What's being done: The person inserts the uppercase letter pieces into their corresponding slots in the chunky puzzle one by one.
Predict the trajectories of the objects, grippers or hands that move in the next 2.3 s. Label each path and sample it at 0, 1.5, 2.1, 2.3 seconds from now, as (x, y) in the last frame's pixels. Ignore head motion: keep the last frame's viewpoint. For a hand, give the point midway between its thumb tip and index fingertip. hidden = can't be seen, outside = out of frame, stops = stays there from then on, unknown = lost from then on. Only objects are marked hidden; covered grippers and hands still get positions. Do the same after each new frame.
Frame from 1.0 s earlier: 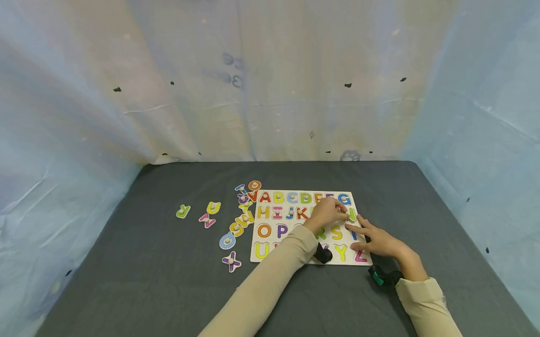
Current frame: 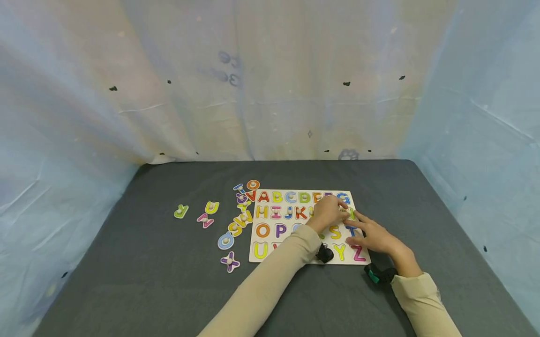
left hand: (346, 213) (272, 187) (253, 182) (253, 181)

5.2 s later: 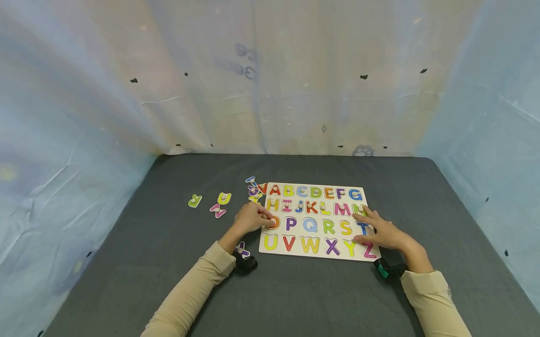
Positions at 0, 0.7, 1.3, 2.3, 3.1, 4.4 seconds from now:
purple letter P piece: (253, 191) (253, 191) (253, 191) (252, 190) (249, 189) (282, 211)
left hand: (270, 222) (260, 211) (244, 192) (247, 191) (244, 191) (277, 213)

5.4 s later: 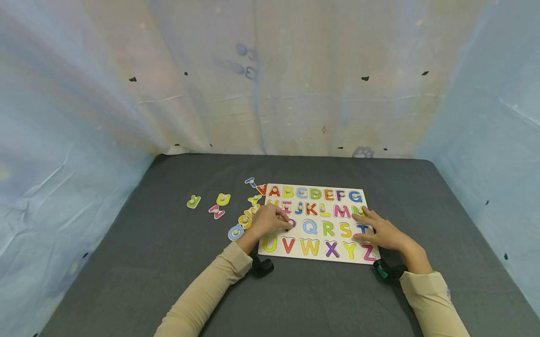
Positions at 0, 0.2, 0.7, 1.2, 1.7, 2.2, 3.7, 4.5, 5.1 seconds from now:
light blue letter Q piece: (235, 232) (235, 232) (235, 232) (235, 232) (235, 232) (238, 234) (233, 228) (269, 220) (299, 223)
left hand: (287, 226) (286, 226) (276, 223) (279, 225) (248, 222) (235, 234) (228, 230) (264, 220) (294, 222)

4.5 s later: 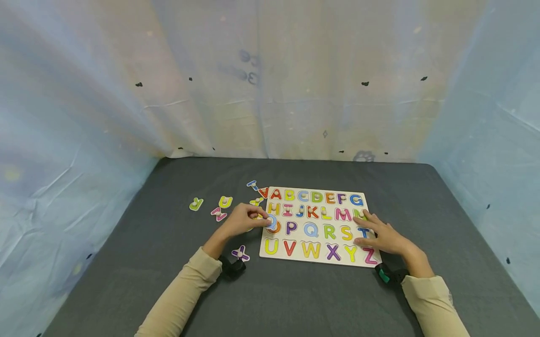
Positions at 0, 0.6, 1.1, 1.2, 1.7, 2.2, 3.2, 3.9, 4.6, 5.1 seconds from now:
light blue letter Q piece: (271, 223) (301, 225) (311, 229) stops
green letter R piece: (196, 204) (196, 204) (196, 204) (196, 204) (196, 204) (196, 204) (196, 204) (196, 204) (200, 206) (211, 200)
left hand: (265, 222) (296, 225) (309, 229) (309, 230) (308, 230) (295, 218) (190, 196) (189, 206) (192, 205) (204, 198)

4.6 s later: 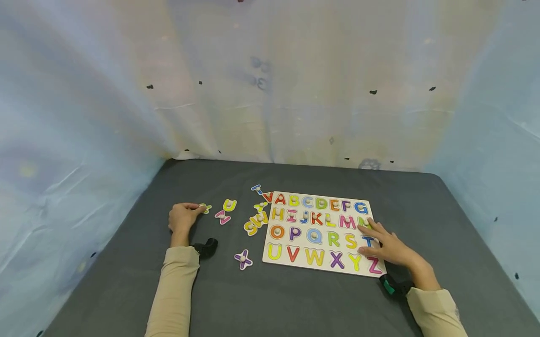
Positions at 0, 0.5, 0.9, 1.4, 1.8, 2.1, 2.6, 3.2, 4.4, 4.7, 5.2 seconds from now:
green letter R piece: (205, 209) (216, 202) (242, 207) (277, 215) (299, 225) (315, 230) (333, 237) stops
left hand: (197, 207) (208, 200) (237, 205) (272, 216) (296, 224) (312, 229) (329, 235) (330, 238) (262, 209) (248, 215) (245, 226)

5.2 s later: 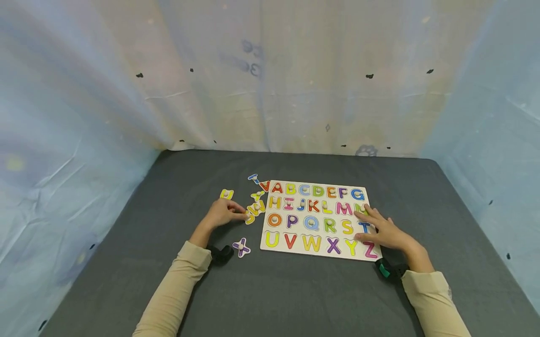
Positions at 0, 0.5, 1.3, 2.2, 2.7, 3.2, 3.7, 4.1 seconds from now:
yellow letter S piece: (249, 217) (248, 215) (275, 214) (334, 225) (347, 227) stops
left hand: (242, 215) (243, 215) (272, 213) (333, 224) (345, 225) (347, 228) (341, 219) (317, 199)

